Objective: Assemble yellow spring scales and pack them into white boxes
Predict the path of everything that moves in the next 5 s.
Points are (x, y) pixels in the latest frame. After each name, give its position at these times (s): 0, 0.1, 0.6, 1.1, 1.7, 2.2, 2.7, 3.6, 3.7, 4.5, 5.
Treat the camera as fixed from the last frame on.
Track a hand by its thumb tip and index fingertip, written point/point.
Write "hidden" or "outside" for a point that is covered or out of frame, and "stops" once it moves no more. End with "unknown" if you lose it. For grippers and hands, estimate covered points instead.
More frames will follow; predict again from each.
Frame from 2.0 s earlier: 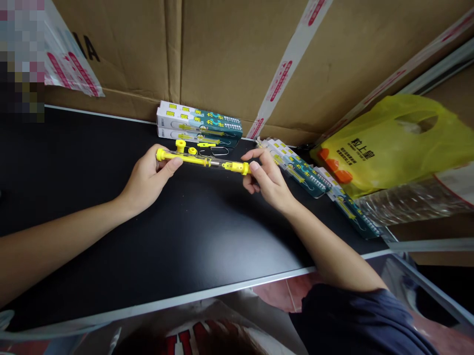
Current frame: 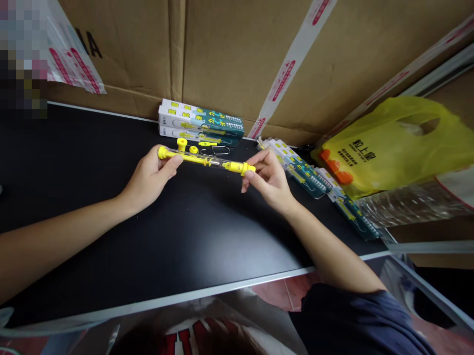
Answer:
right hand: (245, 171)/(252, 167) (245, 171)/(252, 167) (247, 170)/(253, 168) (246, 171)/(253, 170) (252, 158)/(252, 192) (247, 162)/(247, 169) (244, 173)/(253, 168) (254, 163)/(256, 167) (251, 167)/(255, 168) (254, 156)/(256, 194) (239, 172)/(248, 164)

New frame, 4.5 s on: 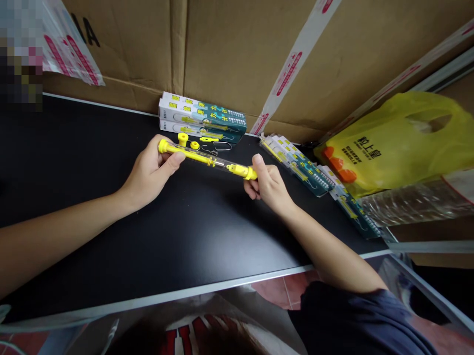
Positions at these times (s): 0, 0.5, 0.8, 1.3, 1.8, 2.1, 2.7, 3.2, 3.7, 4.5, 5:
left hand: (188, 156)/(173, 155) (183, 146)/(169, 153) (184, 148)/(170, 155) (185, 153)/(172, 154) (184, 150)/(171, 154) (185, 150)/(170, 153) (185, 150)/(170, 153) (186, 153)/(176, 156) (188, 152)/(175, 153) (185, 152)/(175, 156) (182, 149)/(174, 155)
right hand: (257, 152)/(258, 191) (242, 169)/(251, 160) (242, 171)/(252, 162) (243, 174)/(256, 166) (243, 171)/(252, 163) (243, 172)/(250, 163) (242, 176)/(252, 166) (251, 167)/(255, 158) (248, 166)/(252, 161) (246, 173)/(254, 164) (244, 178)/(255, 162)

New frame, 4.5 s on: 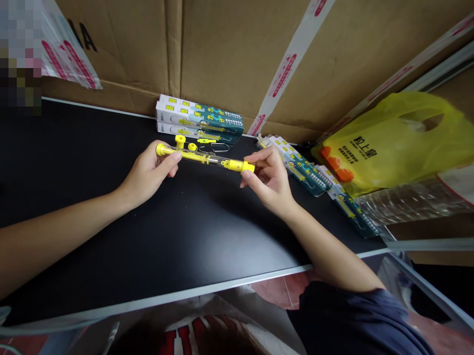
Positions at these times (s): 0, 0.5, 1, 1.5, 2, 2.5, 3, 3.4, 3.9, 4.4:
right hand: (242, 174)/(250, 165) (239, 179)/(251, 163) (231, 181)/(240, 167) (231, 183)/(239, 167) (234, 180)/(241, 169) (235, 178)/(240, 167) stops

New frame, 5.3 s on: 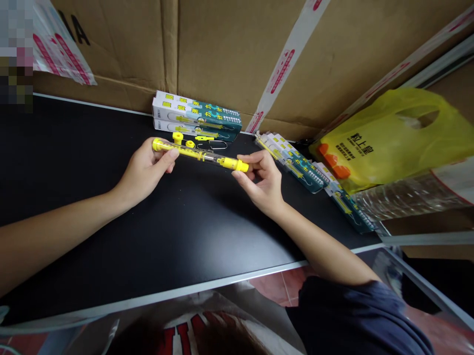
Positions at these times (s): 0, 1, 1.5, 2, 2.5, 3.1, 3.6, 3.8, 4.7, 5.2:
yellow spring scale: (201, 156) (205, 153) (212, 159) (209, 171) (196, 201) (190, 185) (189, 185) (184, 187) (185, 198) (178, 211)
metal wire handle loop: (218, 145) (218, 145) (218, 145) (218, 145) (218, 145) (218, 145) (216, 144) (218, 143) (214, 174) (212, 183)
left hand: (180, 150)/(171, 152) (183, 155)/(171, 157) (188, 165)/(181, 173) (196, 182)/(189, 186) (212, 194)/(216, 187) (202, 177)/(195, 167) (197, 177)/(198, 159) (197, 178)/(197, 162) (205, 183)/(201, 175) (208, 189)/(199, 188)
right hand: (233, 173)/(238, 163) (241, 164)/(243, 152) (249, 158)/(248, 146) (245, 159)/(242, 148) (225, 173)/(218, 161) (230, 160)/(223, 155) (226, 150)/(218, 149) (231, 154)/(223, 151) (220, 169)/(221, 171) (217, 176)/(213, 180)

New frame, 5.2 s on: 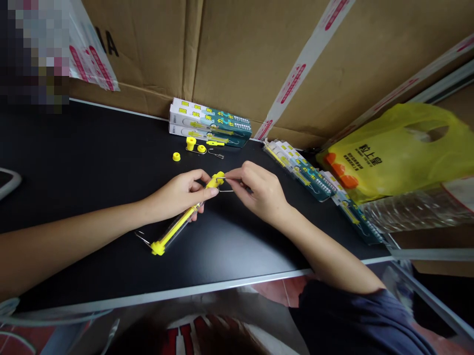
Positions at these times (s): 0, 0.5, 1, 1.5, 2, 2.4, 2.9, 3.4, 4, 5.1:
yellow spring scale: (190, 211) (190, 215) (187, 210) (186, 211) (185, 209) (186, 207) (186, 203) (193, 199) (194, 200) (192, 211)
metal wire handle loop: (230, 185) (226, 192) (230, 171) (232, 172) (232, 173) (231, 167) (236, 170) (224, 175) (223, 180) (225, 203)
left hand: (220, 192)/(211, 190) (226, 186)/(211, 196) (219, 180)/(208, 189) (215, 175)/(209, 192) (211, 174)/(213, 190) (210, 172)/(210, 195) (217, 171)/(207, 192) (219, 183)/(222, 169) (219, 185)/(218, 161) (224, 196)/(224, 174)
right hand: (230, 179)/(226, 183) (224, 184)/(221, 190) (213, 182)/(228, 179) (214, 179)/(229, 181) (216, 179)/(229, 181) (218, 178)/(229, 177) (227, 175)/(236, 171) (223, 176)/(225, 176) (222, 180)/(219, 182) (227, 193)/(222, 186)

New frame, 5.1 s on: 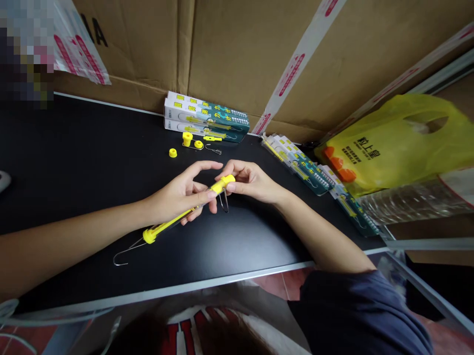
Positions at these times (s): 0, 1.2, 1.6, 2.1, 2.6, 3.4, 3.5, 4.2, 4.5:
yellow spring scale: (190, 208) (226, 176) (231, 171) (245, 157) (246, 158) (253, 154) (251, 155) (220, 160) (212, 155)
metal wire handle loop: (224, 199) (236, 163) (239, 157) (251, 143) (253, 141) (262, 132) (260, 134) (234, 148) (229, 139)
left hand: (223, 193)/(222, 170) (225, 195)/(228, 187) (228, 200)/(227, 184) (221, 207)/(227, 175) (225, 212)/(228, 182) (224, 213)/(229, 186) (224, 212)/(228, 184) (209, 170)/(206, 166) (204, 164)/(199, 162)
right hand: (225, 189)/(220, 182) (244, 154)/(233, 142) (248, 147)/(227, 145) (262, 126)/(244, 136) (264, 128)/(243, 134) (271, 123)/(252, 127) (268, 126)/(249, 130) (240, 153)/(229, 148) (261, 150)/(253, 141)

